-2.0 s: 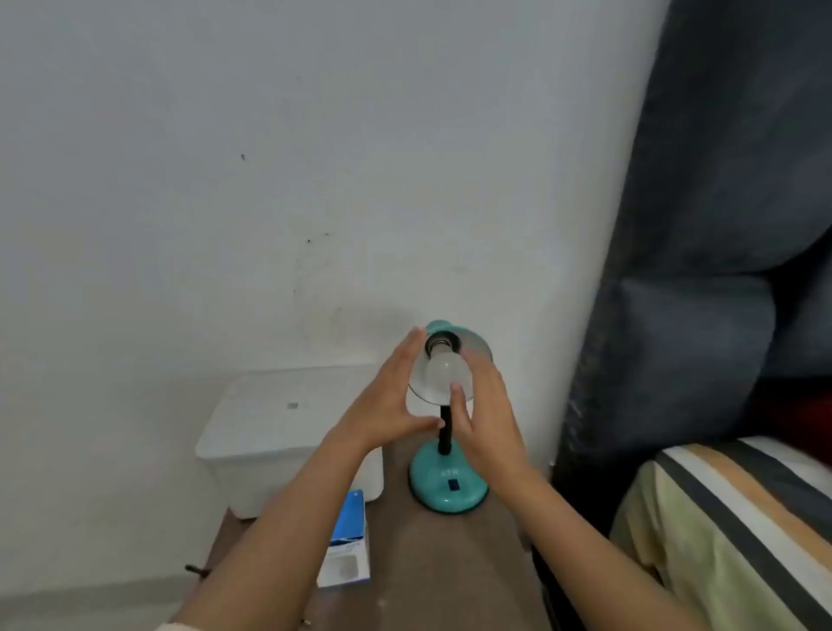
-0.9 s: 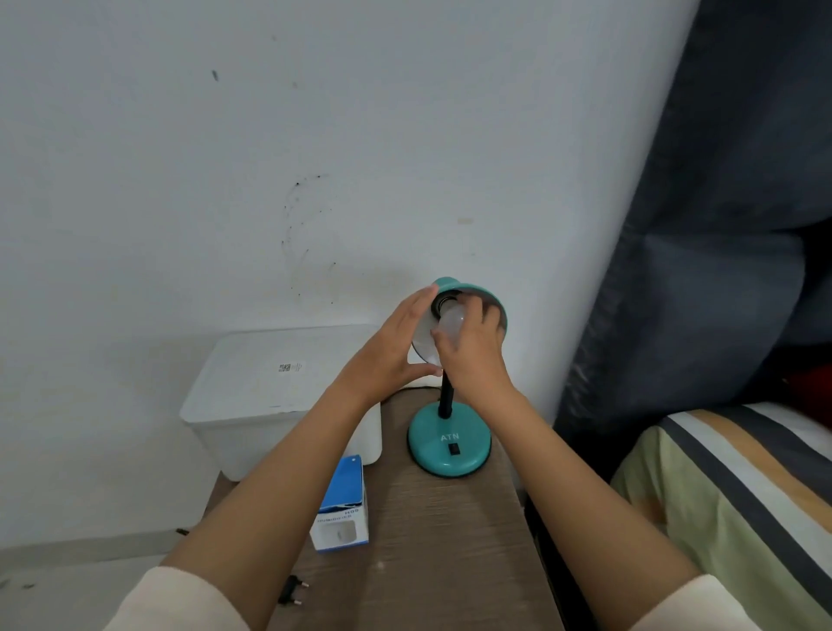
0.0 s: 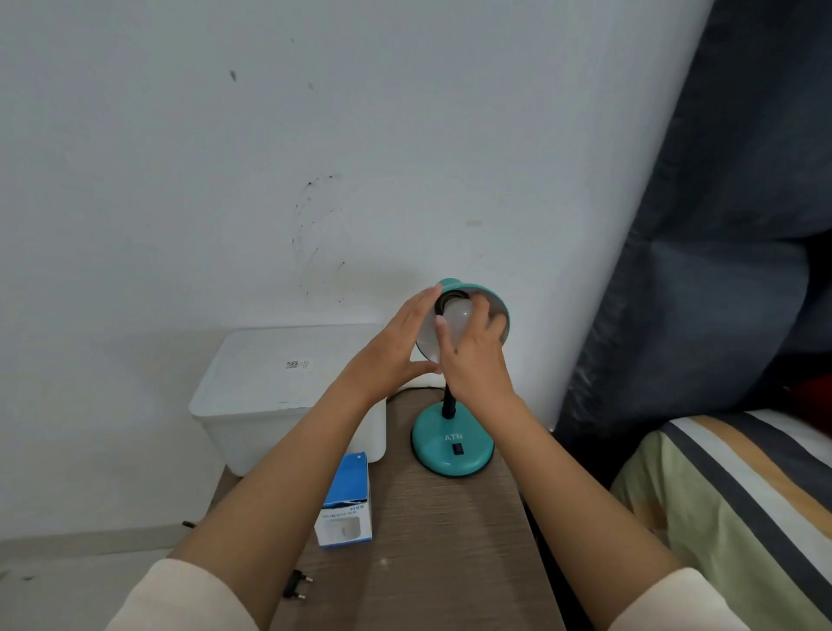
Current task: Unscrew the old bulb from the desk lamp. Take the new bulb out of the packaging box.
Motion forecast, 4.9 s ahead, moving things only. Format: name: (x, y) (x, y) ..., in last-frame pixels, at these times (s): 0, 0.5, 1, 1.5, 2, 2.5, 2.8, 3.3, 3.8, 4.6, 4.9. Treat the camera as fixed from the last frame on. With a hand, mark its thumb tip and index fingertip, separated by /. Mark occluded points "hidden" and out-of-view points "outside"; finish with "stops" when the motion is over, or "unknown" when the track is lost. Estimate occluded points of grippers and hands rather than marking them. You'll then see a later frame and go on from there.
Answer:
white light bulb (old): (459, 319) (456, 319) (462, 325) (459, 329) (461, 324) (461, 321) (459, 323) (487, 340) (462, 510) (428, 541) (427, 556)
left hand: (445, 364)/(437, 287) (445, 360)/(441, 285) (445, 368)/(444, 286) (445, 367)/(443, 289) (447, 362)/(442, 289) (446, 364)/(442, 286) (446, 364)/(443, 288) (444, 366)/(441, 284) (359, 467)/(331, 416) (350, 512)/(314, 450) (348, 512)/(321, 456)
right hand: (439, 318)/(470, 290) (441, 330)/(447, 290) (444, 331)/(476, 310) (461, 341)/(459, 304) (449, 340)/(455, 297) (439, 321)/(476, 290) (440, 332)/(470, 295) (471, 358)/(489, 312) (445, 528)/(467, 484) (407, 519)/(422, 470) (341, 498)/(342, 463)

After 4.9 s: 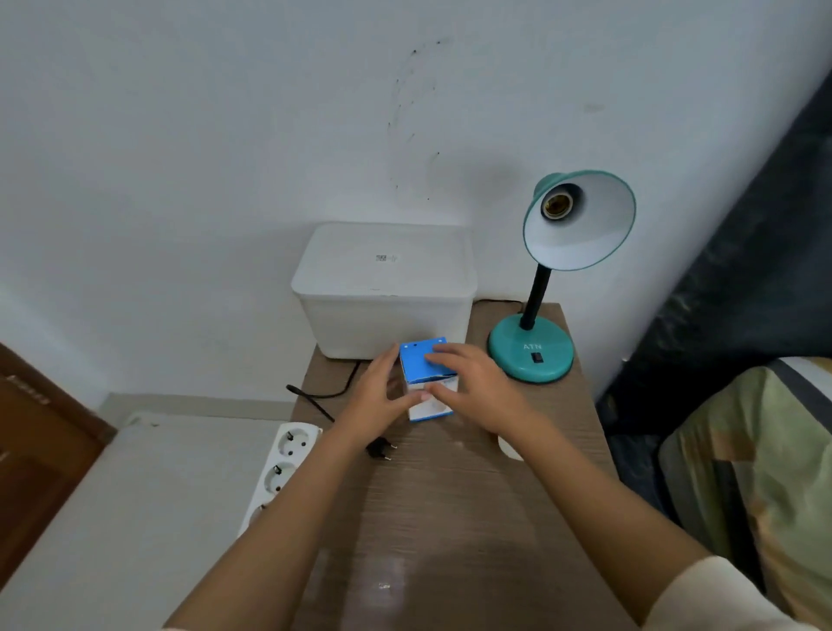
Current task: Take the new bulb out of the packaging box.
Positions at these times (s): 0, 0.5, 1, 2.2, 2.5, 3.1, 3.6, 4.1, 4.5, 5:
white light bulb (new): hidden hidden (435, 392) (452, 385) (468, 387) (496, 388) (489, 364) (487, 390) (483, 389) (510, 388)
blue and white bulb packaging box: (428, 379) (431, 380) (438, 401) (436, 402) (436, 402) (440, 402) stops
left hand: (433, 394)/(407, 345) (426, 393)/(406, 345) (431, 417)/(413, 350) (432, 420)/(411, 353) (431, 421)/(411, 351) (434, 421)/(414, 352) (431, 422)/(419, 356) (436, 418)/(426, 369) (439, 412)/(427, 372) (442, 406)/(426, 366)
right hand: (429, 381)/(428, 352) (432, 375)/(429, 360) (441, 309)/(445, 315) (433, 407)/(437, 370) (451, 409)/(475, 380) (475, 370)/(487, 378) (460, 345)/(467, 357) (457, 389)/(472, 382) (457, 391)/(469, 379) (492, 389)/(514, 376)

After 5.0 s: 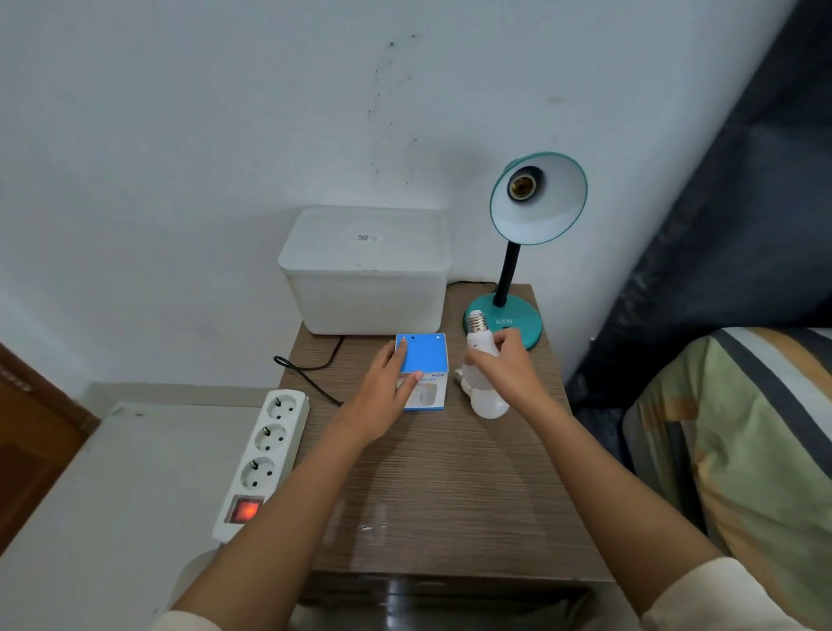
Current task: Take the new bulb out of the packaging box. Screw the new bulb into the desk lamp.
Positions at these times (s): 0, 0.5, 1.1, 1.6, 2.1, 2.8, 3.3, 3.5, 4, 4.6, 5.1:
white light bulb (new): (480, 350) (552, 214) (532, 198) (525, 196) (530, 196) stops
left hand: (419, 367)/(405, 334) (512, 238)/(495, 169) (517, 238)/(526, 149) (519, 234)/(528, 149) (517, 238)/(525, 152) (514, 241)/(524, 153) stops
right hand: (464, 351)/(484, 340) (535, 212)/(559, 204) (515, 196)/(545, 180) (509, 201)/(531, 171) (515, 191)/(550, 195) (523, 185)/(550, 192) (523, 189)/(553, 168) (524, 188)/(547, 194) (518, 202)/(551, 178) (514, 204)/(542, 173) (534, 179)/(554, 183)

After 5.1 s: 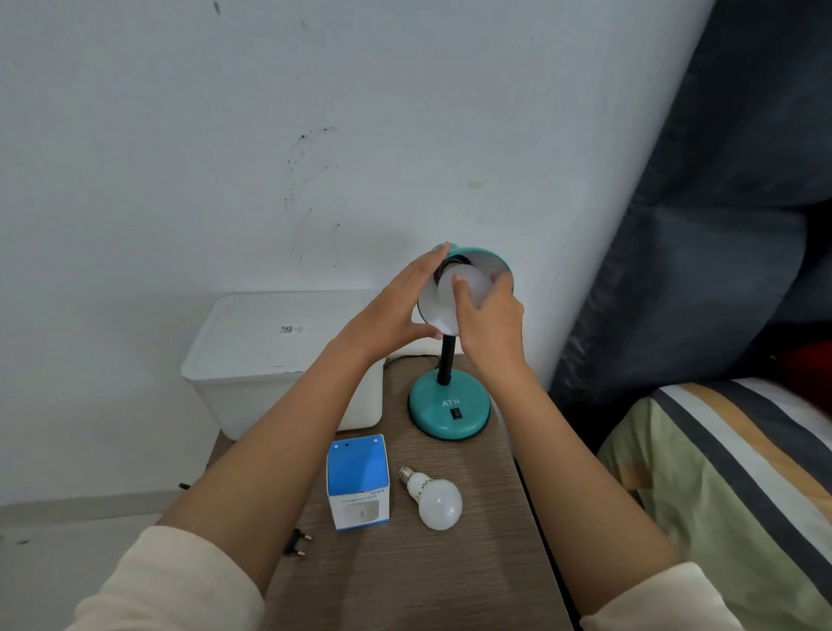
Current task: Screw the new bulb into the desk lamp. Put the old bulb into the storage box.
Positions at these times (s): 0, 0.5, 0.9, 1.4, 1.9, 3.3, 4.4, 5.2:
white storage box lid: (289, 333) (289, 333) (289, 333) (289, 333) (289, 333) (289, 333) (292, 324) (308, 490)
left hand: (445, 335)/(445, 248) (444, 334)/(443, 246) (446, 335)/(445, 247) (444, 334)/(444, 247) (445, 334)/(443, 247) (441, 328)/(437, 244) (241, 342)/(216, 329) (211, 560)/(161, 514)
right hand: (461, 272)/(482, 271) (448, 277)/(470, 291) (451, 278)/(470, 249) (454, 270)/(467, 300) (441, 281)/(471, 278) (458, 296)/(480, 265) (344, 326)/(372, 311) (389, 526)/(432, 474)

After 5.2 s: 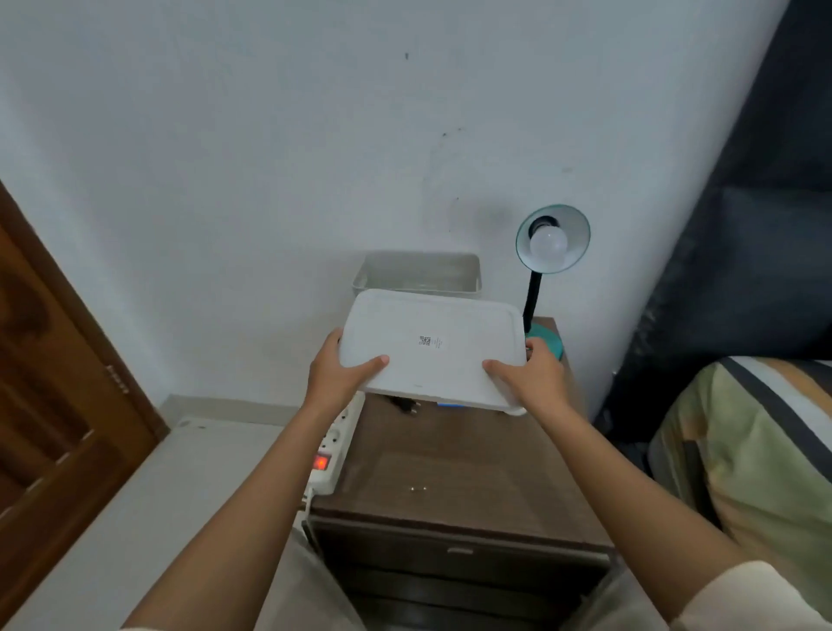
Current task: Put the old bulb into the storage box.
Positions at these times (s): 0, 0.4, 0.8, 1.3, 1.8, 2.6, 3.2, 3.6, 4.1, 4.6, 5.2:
white light bulb (old): (510, 394) (510, 394) (510, 394) (510, 394) (509, 394) (507, 352) (430, 270) (431, 282) stops
white storage box lid: (432, 347) (453, 458) (461, 477) (458, 473) (464, 484) (464, 484) (464, 484) (464, 484) (464, 484) (464, 484) (456, 472)
left hand: (386, 354)/(357, 333) (409, 479)/(373, 440) (419, 497)/(383, 467) (421, 492)/(382, 463) (390, 332)/(367, 324) (381, 274)/(358, 272) (393, 281)/(354, 266) (394, 283)/(355, 267) (393, 284)/(355, 268) (384, 311)/(362, 303) (399, 468)/(364, 443)
right hand: (486, 359)/(515, 343) (513, 487)/(544, 466) (515, 494)/(539, 478) (507, 481)/(540, 467) (506, 404)/(525, 395) (493, 353)/(509, 339) (420, 271)/(427, 261) (421, 284)/(432, 277) (432, 291)/(441, 269) (463, 291)/(472, 275) (521, 474)/(542, 450)

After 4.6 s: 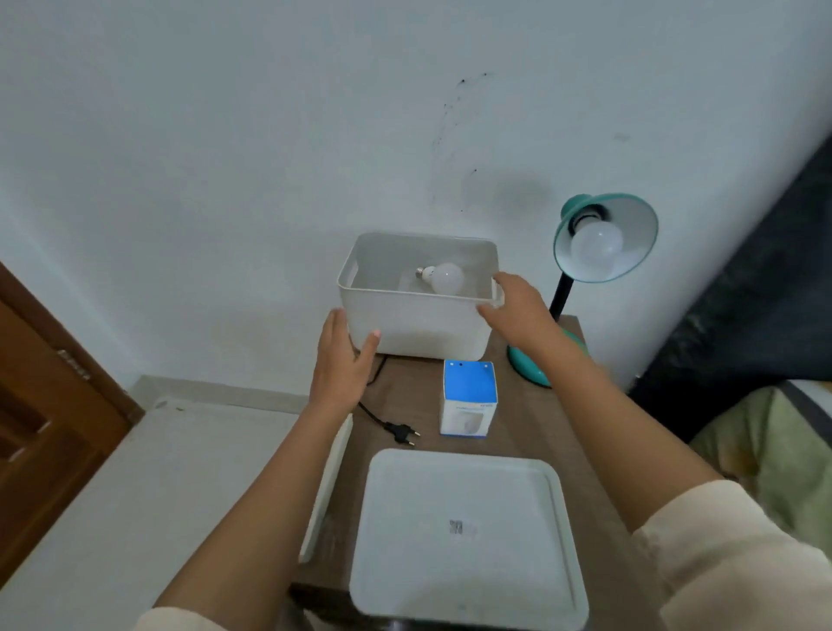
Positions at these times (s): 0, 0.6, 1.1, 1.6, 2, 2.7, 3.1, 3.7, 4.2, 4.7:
white storage box lid: (465, 533) (460, 512) (460, 514) (451, 383) (427, 289) (424, 265) (423, 262) stops
left hand: (378, 328)/(349, 312) (393, 529)/(350, 490) (393, 533)/(359, 491) (382, 399)/(344, 360) (371, 279)/(350, 262) (375, 252)/(357, 247) (371, 250)/(347, 241) (369, 254)/(346, 246) (369, 251)/(345, 243) (329, 301)/(310, 290)
right hand: (481, 304)/(492, 280) (543, 542)/(569, 505) (541, 547)/(572, 511) (540, 403)/(560, 366) (488, 292)/(495, 288) (477, 268)/(485, 266) (480, 264)/(491, 266) (478, 267)/(481, 276) (483, 262)/(496, 265) (441, 281)/(452, 255)

